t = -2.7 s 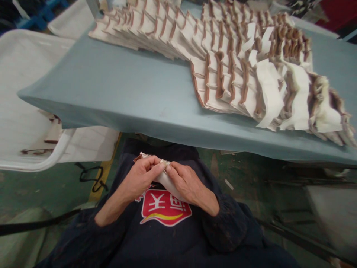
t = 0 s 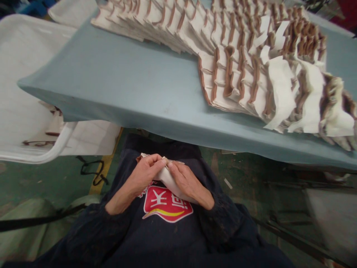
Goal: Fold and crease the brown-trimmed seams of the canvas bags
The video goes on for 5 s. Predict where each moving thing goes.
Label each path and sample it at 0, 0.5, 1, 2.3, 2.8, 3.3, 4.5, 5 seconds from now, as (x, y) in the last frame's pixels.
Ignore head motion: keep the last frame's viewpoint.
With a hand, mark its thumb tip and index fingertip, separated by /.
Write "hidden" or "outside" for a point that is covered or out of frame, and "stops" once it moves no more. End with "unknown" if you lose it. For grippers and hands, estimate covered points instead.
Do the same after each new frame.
left hand: (170, 161)/(162, 169) (169, 158)/(162, 167) (169, 159)/(162, 167) (164, 157)/(160, 165) stops

